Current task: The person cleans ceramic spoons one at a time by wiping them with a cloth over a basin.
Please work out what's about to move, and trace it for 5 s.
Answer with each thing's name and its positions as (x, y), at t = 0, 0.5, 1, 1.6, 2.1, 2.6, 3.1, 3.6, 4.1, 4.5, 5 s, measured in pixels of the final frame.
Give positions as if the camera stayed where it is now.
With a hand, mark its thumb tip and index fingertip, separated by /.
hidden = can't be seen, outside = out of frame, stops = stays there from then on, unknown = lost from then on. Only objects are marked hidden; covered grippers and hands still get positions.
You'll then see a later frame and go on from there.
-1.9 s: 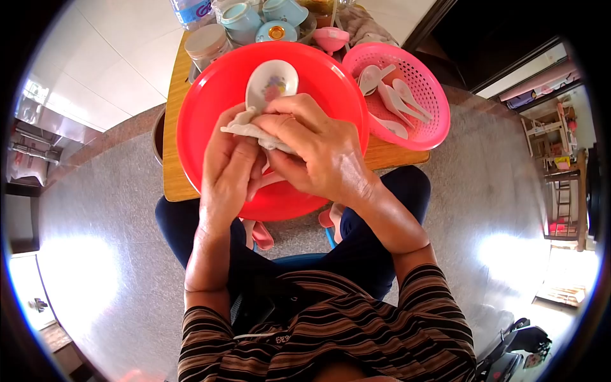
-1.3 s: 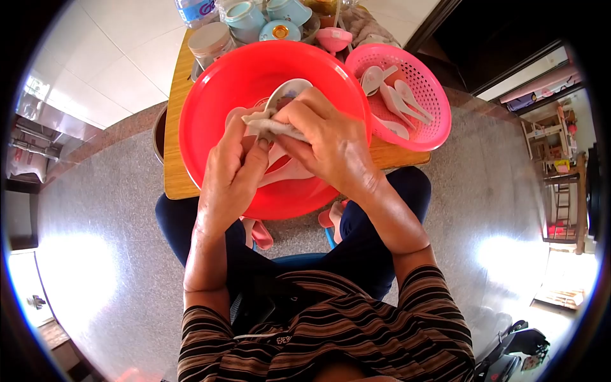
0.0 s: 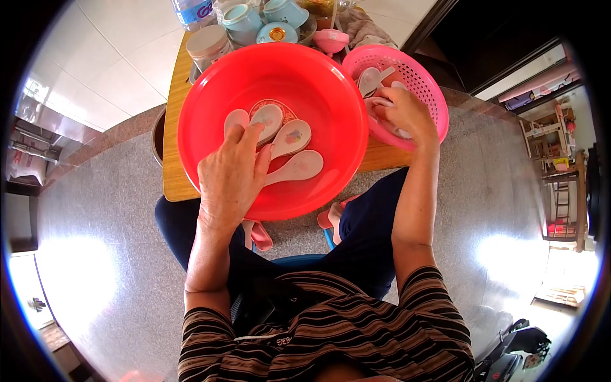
white wiping cloth: (384, 107) (397, 103) (332, 129) (330, 124) (325, 124) (319, 112) (313, 116) (305, 118) (341, 101) (291, 106) (303, 105)
white floral ceramic spoon: (401, 131) (381, 110) (265, 117) (264, 122) (314, 164) (305, 153) (281, 135) (276, 150) (290, 130) (279, 135) (286, 128)
left hand: (267, 148)/(258, 129) (267, 141)/(258, 124) (287, 154)/(300, 123) (285, 147)/(296, 173) (325, 195)/(322, 205) (309, 170)/(302, 178) (287, 143)/(278, 131) (290, 154)/(289, 150) (291, 151)/(290, 152) (287, 143)/(296, 141) (285, 150)/(290, 136)
right hand: (378, 109)/(380, 101) (384, 89)/(389, 83) (307, 125)/(318, 104) (318, 136)/(321, 106) (322, 94)/(298, 108) (315, 107)/(299, 87) (292, 131)/(283, 94) (282, 130)/(286, 104) (305, 108)/(314, 94) (300, 114)/(311, 98) (309, 108)/(314, 90)

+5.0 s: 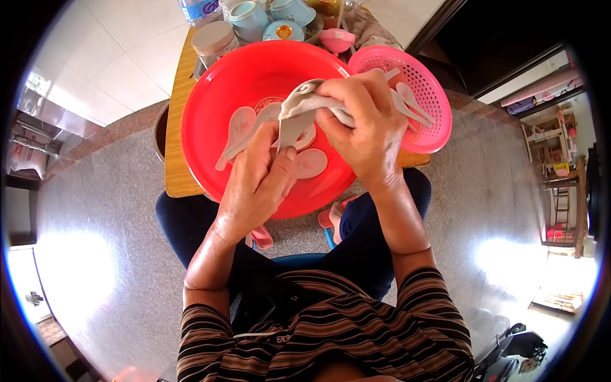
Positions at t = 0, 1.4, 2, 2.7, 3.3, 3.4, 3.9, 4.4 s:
white wiping cloth: (310, 103) (421, 79) (400, 109) (405, 108) (305, 153) (327, 131) (257, 100) (289, 115)
white floral ceramic spoon: (293, 126) (284, 131) (299, 137) stops
white floral ceramic spoon: (396, 105) (396, 105) (394, 103) (388, 69) (280, 106) (281, 125) (259, 129) (276, 120)
left hand: (291, 148)/(296, 134) (263, 140)/(263, 126) (267, 145)/(262, 129) (295, 142)/(287, 121) (269, 136)/(287, 108) (267, 133)/(296, 132) (233, 119)/(280, 149) (256, 123)/(296, 150)
right hand: (317, 107)/(322, 89) (423, 62)/(428, 61) (395, 108)/(399, 100) (391, 83)/(387, 71) (292, 146)/(288, 126) (313, 126)/(315, 110) (282, 131)/(270, 103) (295, 127)/(293, 114)

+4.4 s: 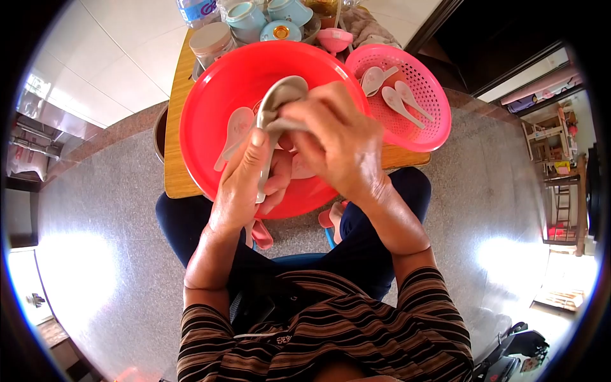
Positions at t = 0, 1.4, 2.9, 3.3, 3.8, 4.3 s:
white wiping cloth: (284, 115) (274, 96) (290, 93) (414, 105) (404, 116) (410, 110)
white floral ceramic spoon: (271, 119) (276, 136) (292, 138) (271, 126) (268, 123) (263, 126)
white floral ceramic spoon: (398, 104) (398, 104) (398, 104) (398, 104) (398, 100) (393, 87)
left hand: (251, 123)/(292, 149) (295, 146)/(289, 130) (296, 158)/(293, 139) (267, 152)/(268, 137) (260, 148)/(259, 129) (263, 154)/(255, 130)
right hand: (290, 127)/(288, 114) (290, 116)/(290, 101) (307, 100)/(300, 87) (412, 84)/(417, 76) (401, 116)/(401, 101) (401, 98)/(403, 85)

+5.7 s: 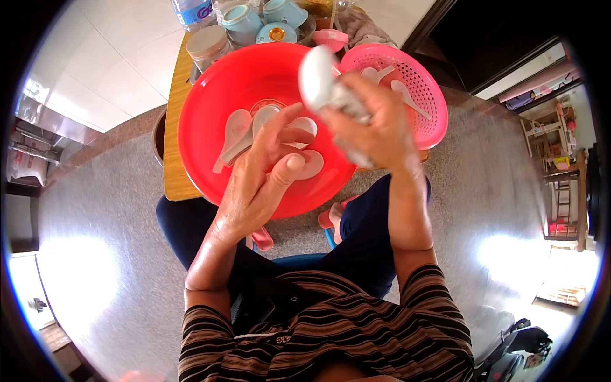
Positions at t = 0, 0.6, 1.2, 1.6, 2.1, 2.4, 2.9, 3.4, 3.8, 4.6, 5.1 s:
white wiping cloth: (353, 115) (288, 119) (290, 107) (341, 99) (281, 105) (252, 129) (253, 136) (257, 130) (287, 109) (288, 110) (316, 101)
white floral ceramic spoon: (320, 81) (288, 141) (286, 148) (248, 120) (273, 145) (257, 153) (277, 122) (252, 154) (271, 144) (267, 130) (268, 127)
left hand: (307, 158)/(302, 118) (291, 149)/(287, 115) (288, 166)/(307, 146) (249, 144)/(261, 121) (270, 149)/(253, 126) (259, 147)/(244, 116) (265, 146)/(247, 116) (267, 149)/(247, 119) (282, 150)/(263, 119) (264, 133)/(296, 128) (278, 141)/(295, 124)
right hand: (324, 116)/(327, 96) (296, 129)/(286, 106) (302, 119)/(286, 100) (335, 93)/(334, 72) (289, 119)/(285, 103) (259, 154)/(253, 138) (265, 155)/(261, 152) (269, 147)/(267, 141) (297, 118)/(297, 105) (280, 144)/(283, 116) (307, 106)/(314, 97)

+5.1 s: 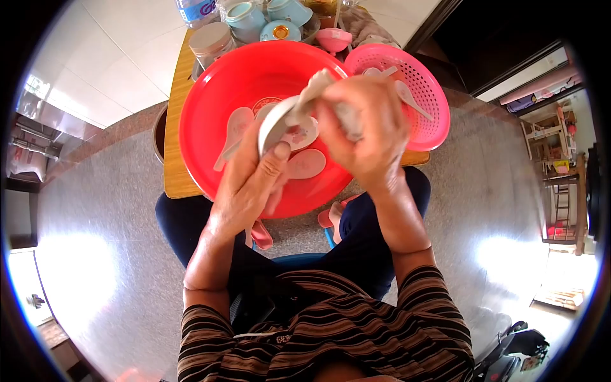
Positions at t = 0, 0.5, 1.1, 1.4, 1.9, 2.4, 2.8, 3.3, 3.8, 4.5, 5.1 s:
white wiping cloth: (323, 100) (418, 124) (408, 122) (406, 124) (403, 124) (404, 124) (333, 147) (287, 142) (263, 141) (301, 137) (269, 148)
white floral ceramic spoon: (274, 126) (278, 149) (300, 157) (301, 169) stops
white floral ceramic spoon: (410, 98) (410, 98) (405, 95) (395, 97) (395, 96) (395, 92) (289, 96) (262, 135) (260, 133) (269, 124) (286, 122)
left hand: (283, 140)/(300, 124) (266, 155)/(264, 134) (276, 164)/(274, 141) (280, 156)/(272, 134) (284, 156)/(276, 135) (286, 155)/(279, 136) (290, 136)/(300, 109) (246, 130)/(290, 132) (229, 124)/(287, 129) (287, 146)/(280, 115) (296, 158)/(289, 132)
right hand: (313, 105)/(321, 96) (406, 98)/(415, 96) (396, 119)/(404, 101) (398, 117)/(404, 108) (405, 104)/(401, 92) (393, 114)/(397, 104) (302, 143)/(302, 100) (279, 146)/(284, 137) (277, 142)/(283, 135) (303, 125)/(306, 114) (280, 142)/(279, 131)

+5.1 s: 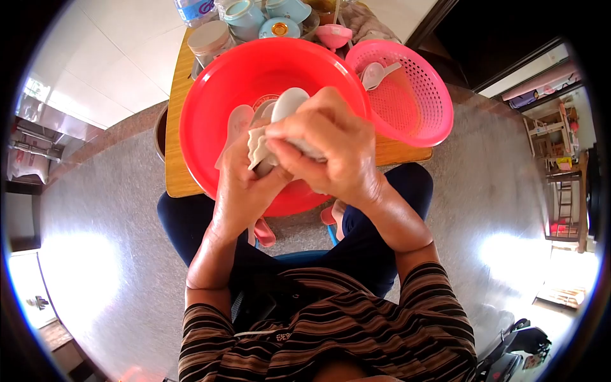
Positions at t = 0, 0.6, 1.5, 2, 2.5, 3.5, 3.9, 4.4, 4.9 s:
white wiping cloth: (267, 146) (280, 131) (379, 104) (405, 114) (407, 112) (342, 148) (325, 140) (296, 107) (298, 98)
white floral ceramic spoon: (284, 119) (275, 128) (273, 129) (277, 140) (277, 140) (271, 139) stops
white floral ceramic spoon: (377, 74) (377, 74) (377, 74) (378, 71) (378, 76) (259, 163) (197, 113) (287, 123) (287, 125)
left hand: (296, 155)/(288, 130) (287, 158)/(288, 126) (270, 154)/(266, 132) (272, 153)/(266, 134) (275, 151)/(267, 131) (318, 165)/(306, 119) (211, 122)/(244, 135) (288, 150)/(305, 173) (290, 151)/(308, 171)
right hand: (279, 139)/(277, 128) (282, 125)/(281, 111) (378, 107)/(368, 92) (391, 89)/(385, 84) (394, 87)/(392, 86) (343, 107)/(333, 97) (318, 111)/(338, 93) (295, 119)/(296, 110) (292, 119)/(297, 112)

